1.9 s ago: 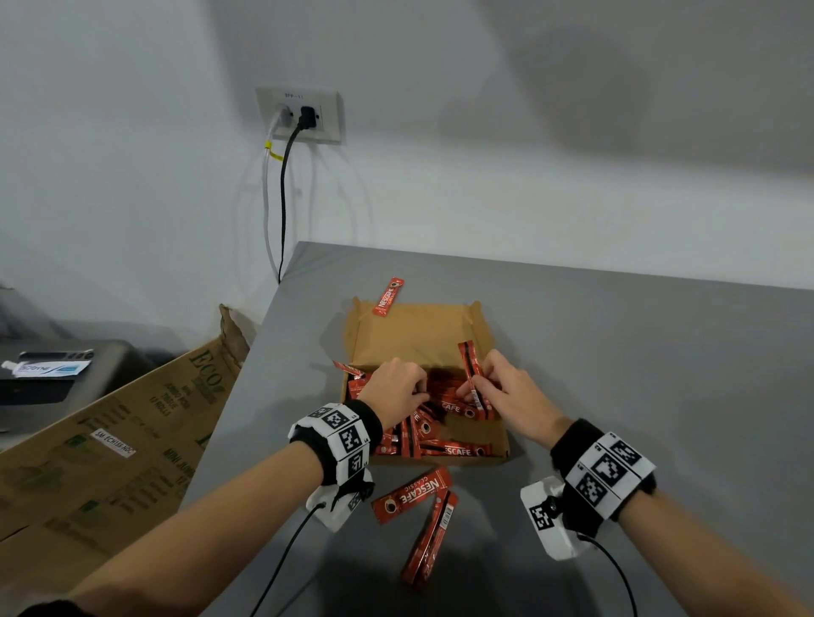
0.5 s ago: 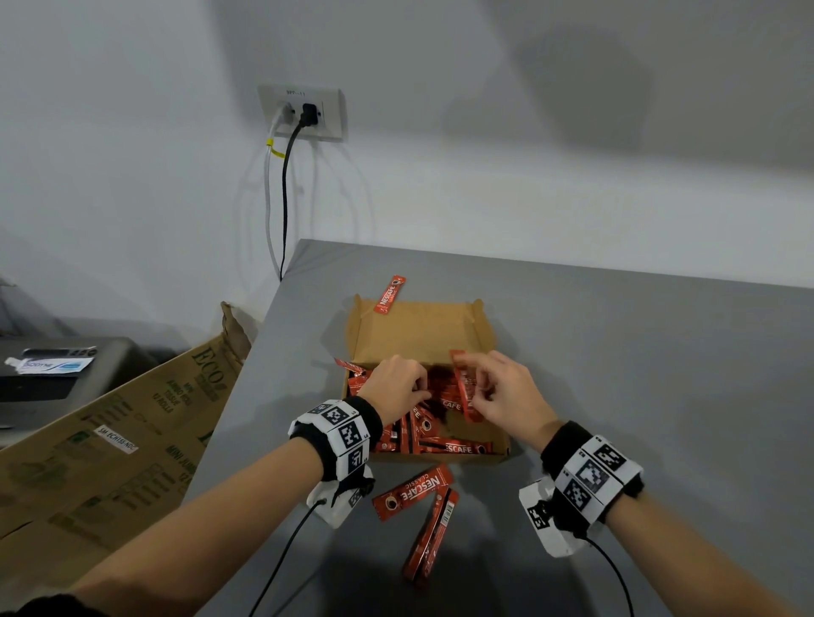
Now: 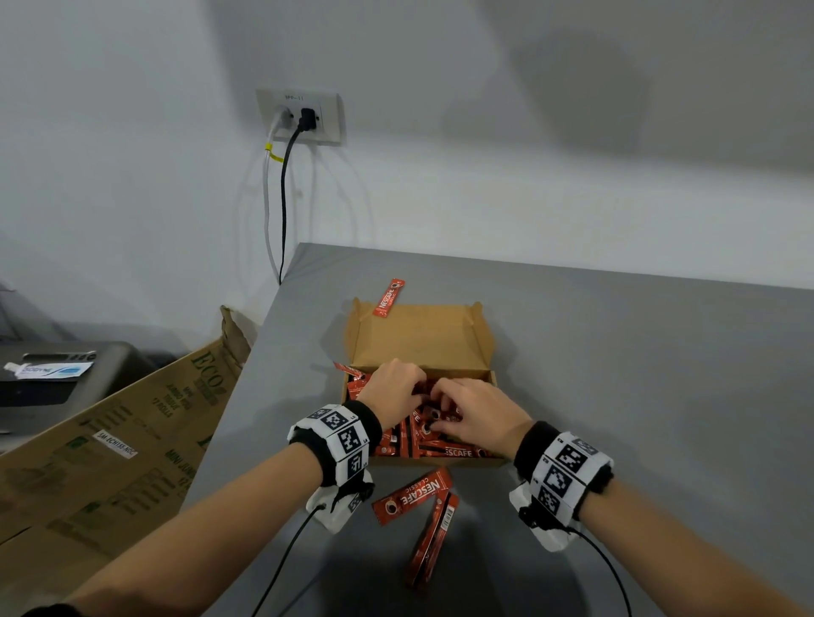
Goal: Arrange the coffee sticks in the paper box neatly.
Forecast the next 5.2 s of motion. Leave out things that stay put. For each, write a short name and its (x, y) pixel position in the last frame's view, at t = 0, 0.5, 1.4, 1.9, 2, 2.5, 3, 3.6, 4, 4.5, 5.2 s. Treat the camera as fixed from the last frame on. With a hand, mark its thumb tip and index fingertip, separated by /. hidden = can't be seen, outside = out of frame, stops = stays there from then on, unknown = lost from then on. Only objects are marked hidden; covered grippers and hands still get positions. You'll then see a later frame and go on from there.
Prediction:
red Nescafe coffee stick: (436, 408) (477, 386) (443, 406) hidden hidden hidden hidden hidden hidden hidden hidden
red Nescafe coffee stick: (412, 496) (412, 496) (412, 496) (412, 496) (412, 496) (412, 496) (412, 496) (402, 477) (404, 497) (472, 392) (439, 407)
right hand: (432, 420)/(430, 395) (463, 378)/(472, 361) (452, 413)/(459, 411) (448, 416)/(460, 404) (455, 435)/(472, 409) (473, 406)/(477, 402) (464, 433)/(480, 418) (415, 498)/(411, 468) (429, 493)/(422, 488) (467, 387)/(456, 373) (454, 428)/(458, 425)

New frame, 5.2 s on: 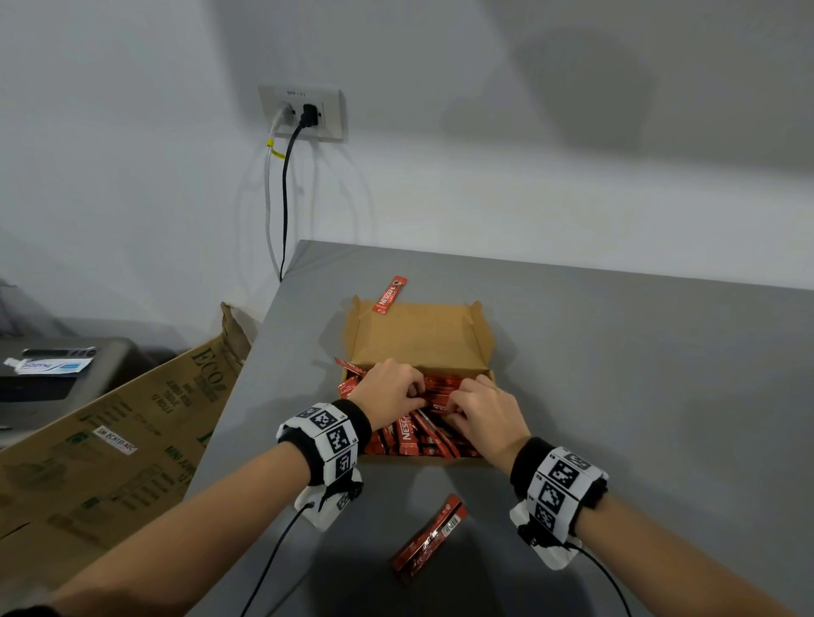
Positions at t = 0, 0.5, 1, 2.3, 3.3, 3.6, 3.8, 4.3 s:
red Nescafe coffee stick: hidden hidden hidden (448, 415) (466, 398) (444, 400) (439, 405) hidden
right hand: (455, 426)/(458, 423) (448, 428)/(462, 410) (477, 411)/(483, 407) (469, 412)/(480, 395) (466, 395)/(462, 394) (452, 405)/(449, 396) (459, 409)/(452, 412) (460, 405)/(455, 411)

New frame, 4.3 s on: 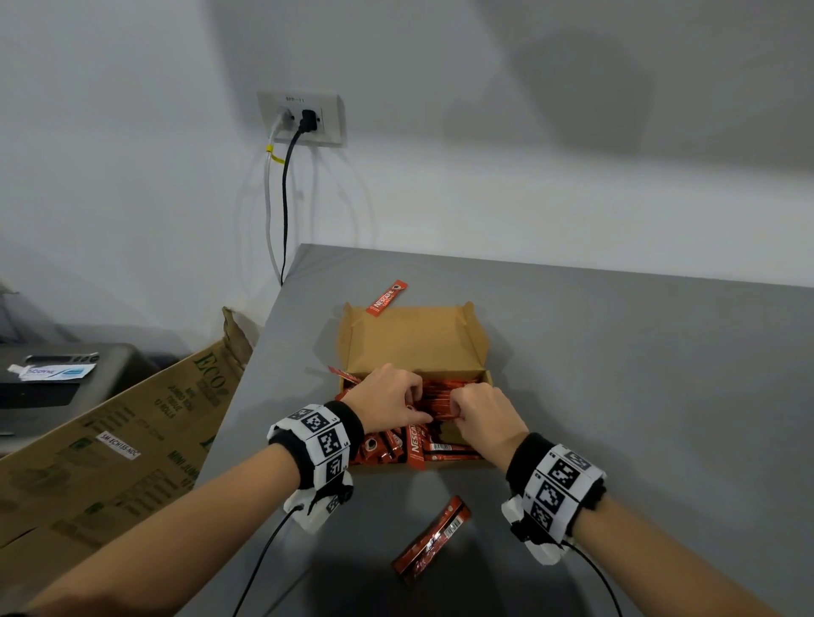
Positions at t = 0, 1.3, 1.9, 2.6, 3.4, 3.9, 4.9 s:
pair of red coffee sticks: (431, 539) (424, 548) (487, 397) (451, 399) (449, 418) hidden hidden
bunch of red coffee sticks: (440, 398) (454, 403) (452, 401) (439, 405) (446, 400) (445, 400) (459, 399)
left hand: (433, 413)/(419, 398) (435, 408)/(421, 399) (434, 407)/(421, 398) (434, 406)/(421, 395) (433, 406)/(420, 397) (435, 413)/(421, 399) (432, 398)/(446, 398)
right hand: (461, 407)/(456, 413) (445, 544)/(427, 522) (471, 412)/(488, 407) (453, 410)/(461, 406) (455, 425)/(466, 423) (455, 467)/(470, 443) (468, 438)/(476, 427)

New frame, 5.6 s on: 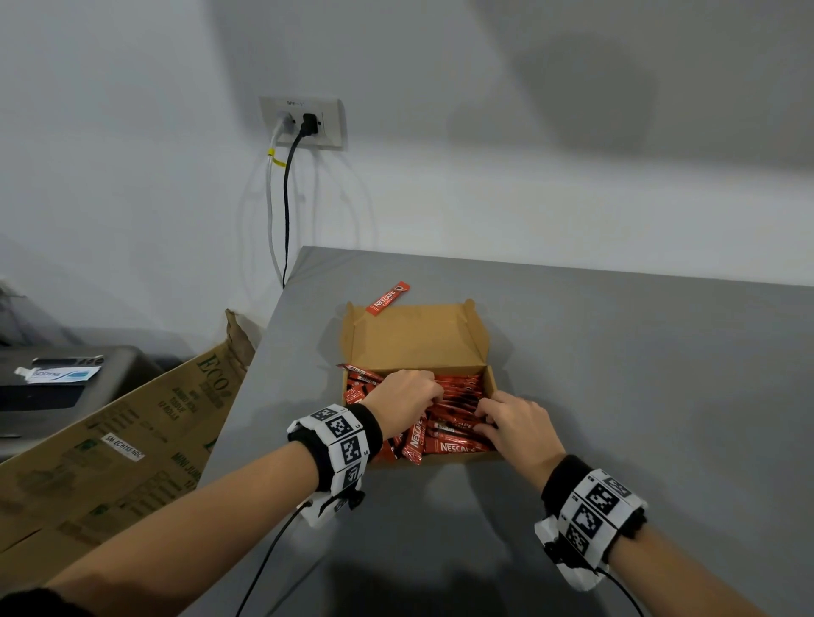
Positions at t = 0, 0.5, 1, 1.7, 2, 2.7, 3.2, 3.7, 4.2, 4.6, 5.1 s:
red Nescafe coffee stick: (388, 298) (388, 298) (388, 298) (388, 298) (388, 298) (388, 298) (388, 298) (388, 298) (392, 293) (390, 275) (442, 369)
bunch of red coffee sticks: (459, 401) (461, 400) (458, 400) (456, 401) (454, 402) (452, 405) (453, 403) (450, 398) (445, 391) (443, 388) (451, 404)
left hand: (432, 393)/(438, 398) (447, 413)/(440, 399) (445, 408)/(443, 396) (439, 411)/(436, 402) (439, 412)/(435, 404) (439, 413)/(433, 398) (442, 411)/(440, 390) (349, 297)/(345, 302) (386, 306)/(393, 298) (367, 285)/(380, 287) (441, 375)/(449, 368)
right hand: (472, 419)/(474, 408) (467, 418)/(472, 409) (475, 429)/(475, 413) (475, 400)/(478, 393) (463, 380)/(456, 378) (451, 416)/(454, 398) (458, 423)/(459, 403) (456, 430)/(460, 400) (458, 428)/(459, 412) (458, 416)/(461, 413) (461, 359)/(455, 350)

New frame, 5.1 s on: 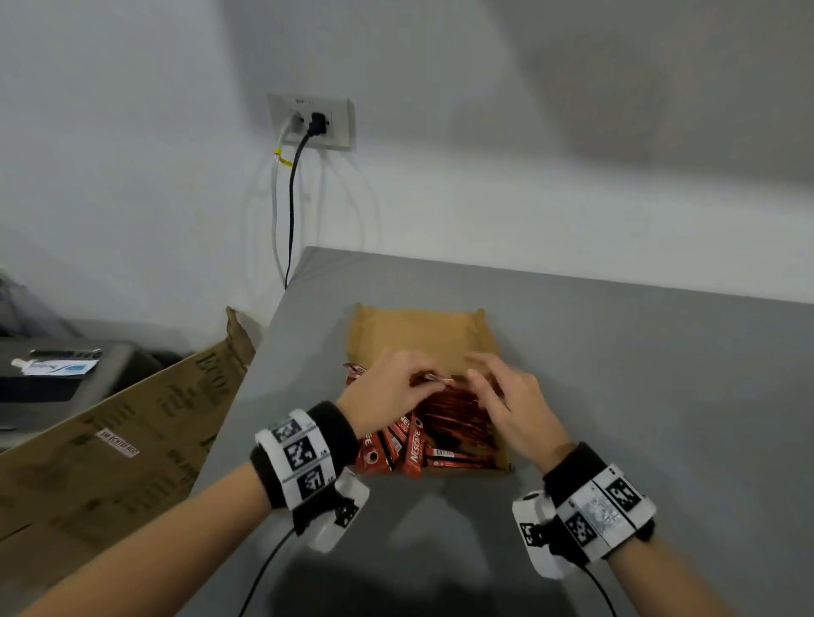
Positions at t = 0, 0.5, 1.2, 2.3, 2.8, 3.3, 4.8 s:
red Nescafe coffee stick: (445, 380) (442, 410) (447, 432) hidden hidden hidden hidden
left hand: (445, 386)/(453, 379) (430, 401)/(439, 370) (420, 419)/(434, 414) (405, 386)/(408, 378) (433, 435)/(414, 435) (445, 417)/(455, 414) (450, 427)/(452, 415)
right hand: (465, 371)/(459, 360) (464, 408)/(459, 406) (471, 435)/(468, 436) (478, 430)/(474, 434) (473, 430)/(476, 431) (471, 432)/(475, 432) (487, 427)/(488, 425)

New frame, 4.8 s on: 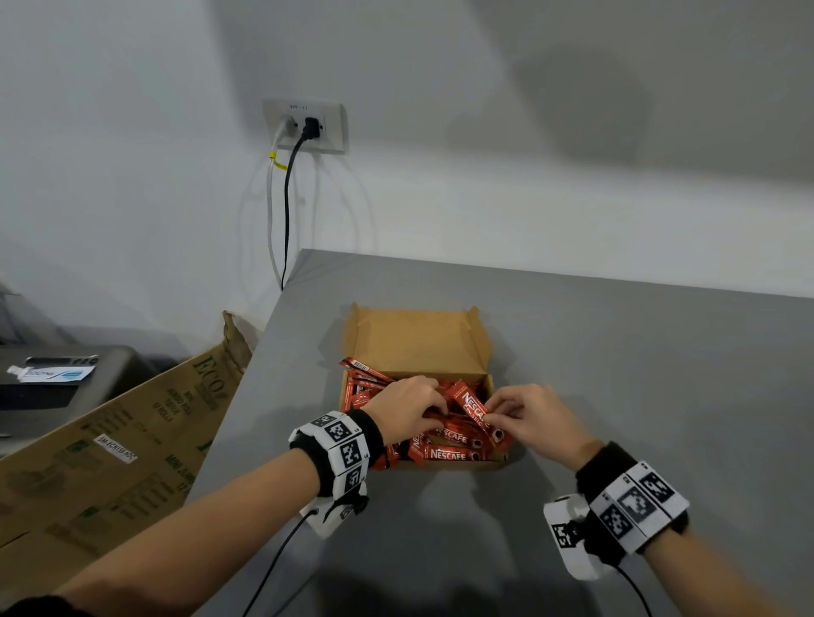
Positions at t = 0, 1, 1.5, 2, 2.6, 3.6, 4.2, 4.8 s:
red Nescafe coffee stick: (476, 411) (445, 424) hidden hidden hidden hidden hidden hidden
left hand: (446, 422)/(447, 410) (445, 424)/(442, 419) (436, 424)/(442, 411) (436, 425)/(441, 413) (444, 434)/(434, 414) (452, 427)/(438, 411) (443, 400)/(448, 394) (453, 436)/(447, 407)
right hand: (481, 420)/(482, 418) (459, 421)/(457, 426) (459, 443)/(458, 435) (468, 434)/(467, 439) (446, 457)/(466, 437) (476, 439)/(482, 419) (457, 445)/(460, 411) (468, 472)/(479, 442)

